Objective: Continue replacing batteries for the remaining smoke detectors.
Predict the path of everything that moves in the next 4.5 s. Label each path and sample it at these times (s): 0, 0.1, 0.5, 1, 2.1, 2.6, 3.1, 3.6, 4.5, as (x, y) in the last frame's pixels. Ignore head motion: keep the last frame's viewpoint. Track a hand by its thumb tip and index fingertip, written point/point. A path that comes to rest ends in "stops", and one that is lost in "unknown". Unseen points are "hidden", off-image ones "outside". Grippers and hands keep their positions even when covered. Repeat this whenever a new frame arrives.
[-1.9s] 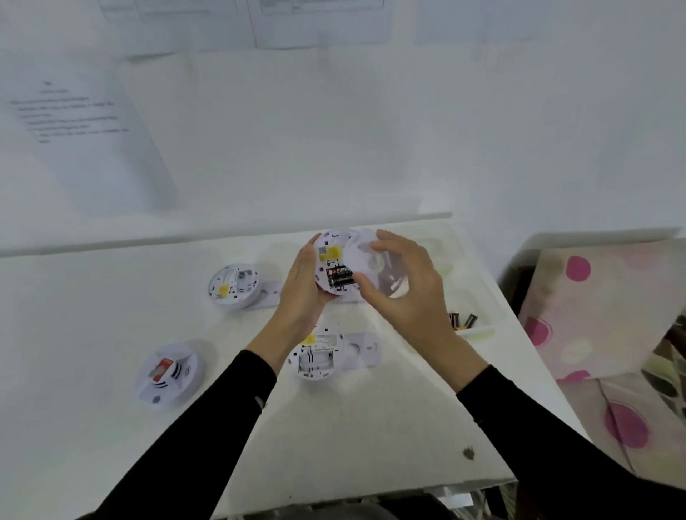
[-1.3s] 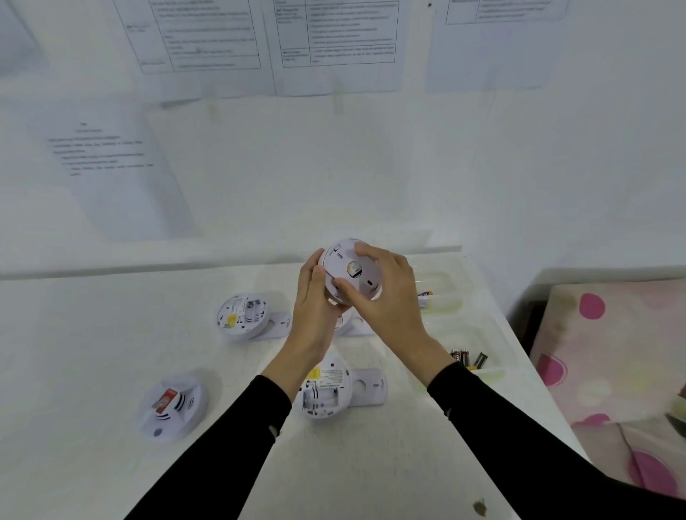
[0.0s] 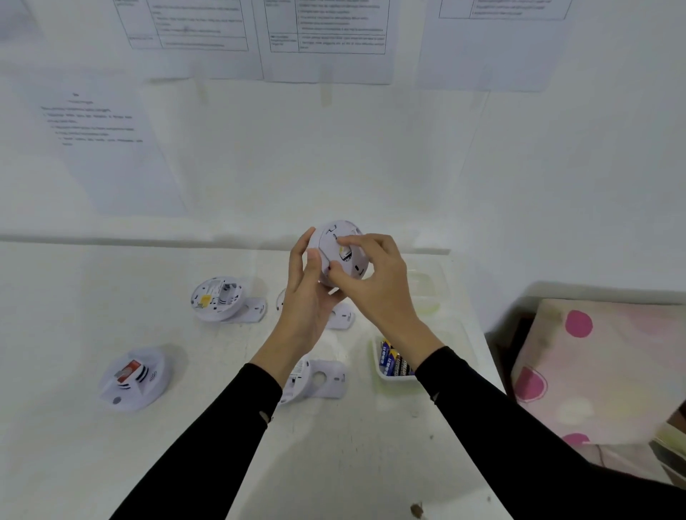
round white smoke detector: (337, 252) (335, 251) (289, 238) (208, 234) (149, 229) (147, 226) (146, 227) (142, 281) (155, 292)
white mounting plate: (343, 254) (340, 253) (293, 240) (199, 232) (139, 227) (141, 226) (140, 227) hidden hidden
left hand: (318, 248)/(322, 229) (314, 251)/(318, 230) (267, 238)/(274, 218) (181, 218)/(212, 219) (112, 214)/(171, 208) (110, 210)/(167, 204) (127, 215)/(160, 207) (159, 303)/(132, 260) (175, 304)/(153, 280)
right hand: (331, 265)/(338, 241) (328, 264)/(337, 237) (273, 247)/(301, 222) (187, 245)/(208, 224) (121, 246)/(157, 209) (112, 240)/(158, 206) (108, 232)/(162, 213) (175, 282)/(205, 263) (183, 312)/(229, 275)

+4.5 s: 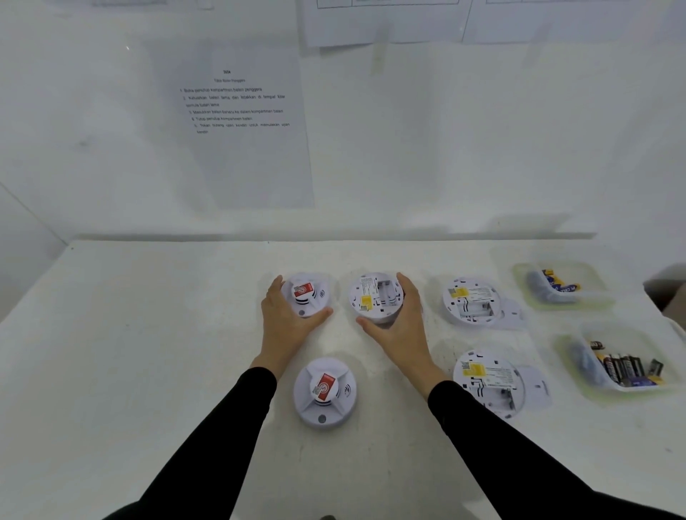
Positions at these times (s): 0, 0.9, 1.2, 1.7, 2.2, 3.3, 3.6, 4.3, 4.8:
round white smoke detector: (377, 297) (514, 233) (523, 240) (539, 255) (541, 249) (542, 259) (540, 258) (550, 260) (547, 270)
blue and yellow AA battery: hidden hidden hidden (561, 282) (650, 260) (563, 279) (562, 278) (574, 279) (571, 285)
blue and yellow AA battery: hidden hidden hidden hidden hidden (589, 290) (576, 288) (647, 257) (605, 274)
left hand: (333, 308)/(296, 281) (500, 226)/(519, 222) (515, 220)/(544, 216) (534, 233)/(581, 226) (541, 225)/(568, 219) (542, 233)/(582, 232) (536, 234)/(583, 232) (545, 238)/(597, 240) (558, 245)/(585, 249)
right hand: (357, 319)/(396, 276) (586, 269)/(611, 233) (629, 268)/(633, 241) (558, 279)/(570, 285) (663, 253)/(684, 254) (610, 253)/(598, 255) (581, 286)/(570, 279) (641, 255)/(639, 244) (584, 271)/(570, 266)

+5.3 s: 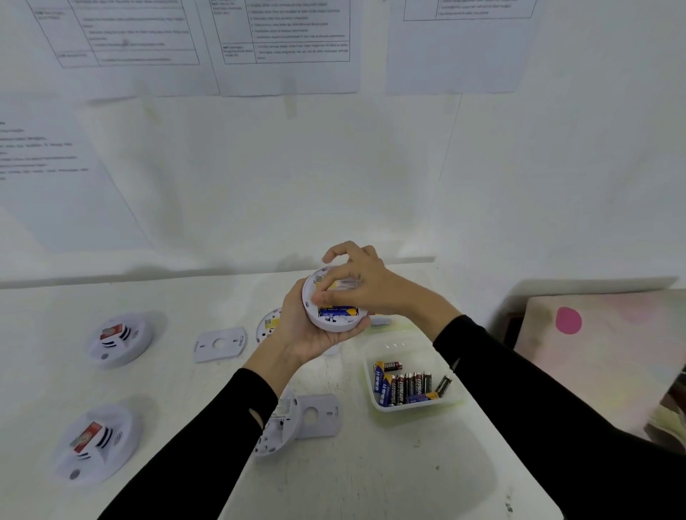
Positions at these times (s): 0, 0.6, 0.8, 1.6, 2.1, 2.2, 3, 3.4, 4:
round white smoke detector: (333, 298) (332, 295) (312, 297) (165, 347) (81, 325) (76, 321) (106, 298) (106, 291) (112, 287)
white mounting plate: (220, 344) (220, 344) (220, 344) (220, 344) (191, 350) (190, 350) (36, 306) (40, 302) (44, 296)
blue and yellow AA battery: (338, 311) (333, 314) (312, 315) (174, 364) (90, 344) (85, 340) hidden hidden hidden
blue and yellow AA battery: (334, 301) (334, 306) (312, 306) (168, 354) (82, 333) (78, 329) hidden hidden hidden
left hand: (324, 277)/(351, 280) (321, 269)/(352, 277) (298, 272)/(331, 270) (136, 321)/(195, 317) (53, 301)/(120, 298) (51, 295)/(111, 290) (80, 282)/(127, 261) (68, 265)/(117, 253) (80, 265)/(117, 248)
right hand: (312, 299)/(312, 296) (318, 287)/(326, 259) (375, 257)/(365, 268) (246, 354)/(245, 354) (213, 361)/(218, 348) (209, 367)/(213, 352) (66, 325)/(85, 283) (65, 323)/(83, 285) (75, 314)/(96, 262)

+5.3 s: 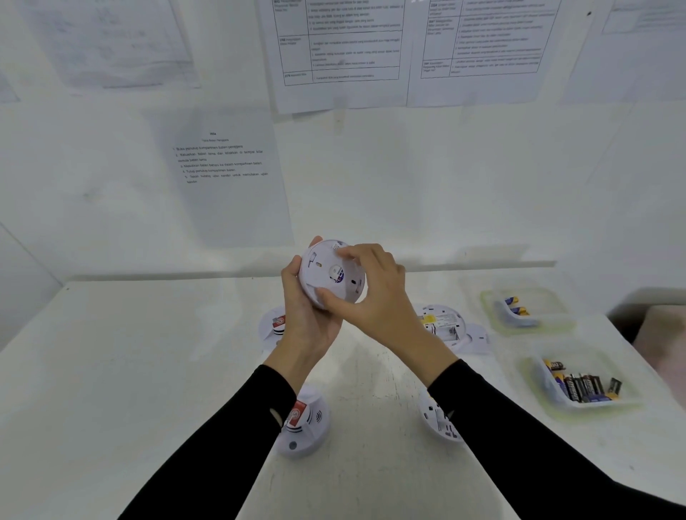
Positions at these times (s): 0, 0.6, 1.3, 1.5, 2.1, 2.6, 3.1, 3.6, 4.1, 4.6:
round white smoke detector: (331, 274) (334, 275) (353, 317) (358, 323) stops
round white smoke detector: (441, 327) (441, 327) (441, 327) (441, 327) (441, 327) (441, 327) (472, 277) (492, 279) (507, 275) (523, 272)
blue and yellow AA battery: hidden hidden hidden hidden hidden hidden hidden (504, 302) (554, 257) (537, 285)
left hand: (308, 255)/(327, 239) (310, 254)/(329, 242) (377, 337)/(336, 295) (381, 343)/(340, 301) (373, 352)/(336, 307) (414, 315)/(404, 314) (441, 270)/(459, 274) (460, 273)/(473, 274) (474, 269)/(488, 268) (495, 263)/(499, 259)
right hand: (320, 291)/(337, 254) (319, 283)/(345, 253) (404, 297)/(386, 317) (409, 301)/(390, 317) (402, 298)/(381, 311) (475, 298)/(459, 291) (523, 260)/(500, 253) (521, 298)/(509, 296) (568, 257)/(563, 254) (550, 281)/(550, 279)

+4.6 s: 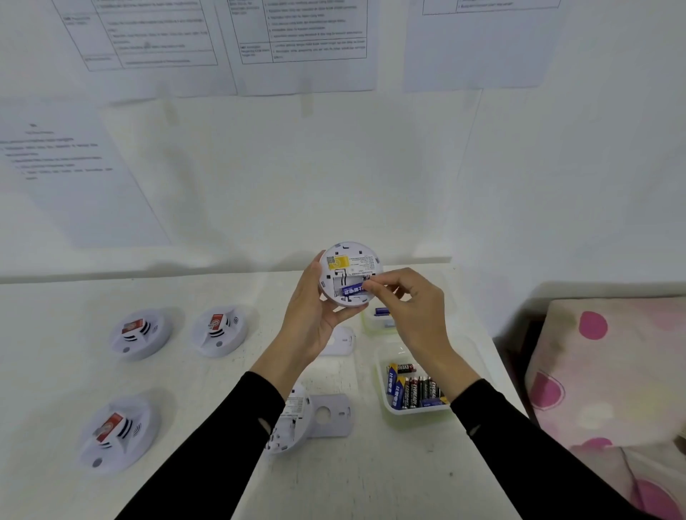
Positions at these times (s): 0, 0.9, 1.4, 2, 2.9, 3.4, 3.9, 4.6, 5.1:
round white smoke detector: (350, 273) (338, 274) (336, 274) (336, 276) (354, 287) (343, 288) (273, 290) (253, 282) (258, 279)
white mounting plate: (339, 341) (339, 341) (339, 341) (339, 341) (339, 341) (339, 341) (317, 344) (286, 263) (263, 279)
blue and yellow AA battery: (356, 288) (341, 290) (339, 290) (339, 290) (354, 302) (342, 305) (277, 307) (269, 297) hidden
blue and yellow AA battery: (383, 310) (383, 310) (390, 309) (386, 257) (352, 293) (339, 297) (272, 299) (247, 287) hidden
left hand: (324, 264)/(341, 259) (315, 267)/(332, 264) (312, 270)/(329, 268) (313, 269)/(328, 268) (327, 277)/(346, 276) (317, 276)/(335, 273) (243, 285)/(266, 281) (235, 276)/(260, 270) (240, 283)/(260, 259)
right hand: (368, 284)/(370, 281) (405, 287)/(395, 289) (400, 310)/(400, 304) (398, 252)/(392, 241) (344, 289)/(337, 280) (332, 291)/(337, 247) (325, 350)/(326, 344) (272, 275)/(296, 244) (247, 294)/(267, 260)

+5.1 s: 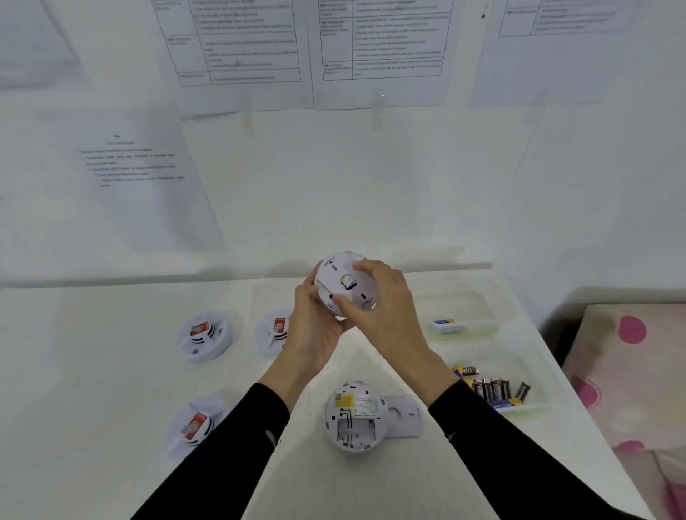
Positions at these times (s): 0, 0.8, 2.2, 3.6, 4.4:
round white smoke detector: (346, 283) (350, 278) (341, 287) (364, 321) (362, 329)
left hand: (323, 287)/(337, 265) (327, 271)/(335, 254) (316, 261)/(347, 265) (387, 334)/(355, 297) (368, 335)/(341, 304)
right hand: (337, 297)/(354, 266) (340, 294)/(363, 259) (330, 303)/(370, 282) (413, 301)/(388, 311) (403, 310)/(390, 323)

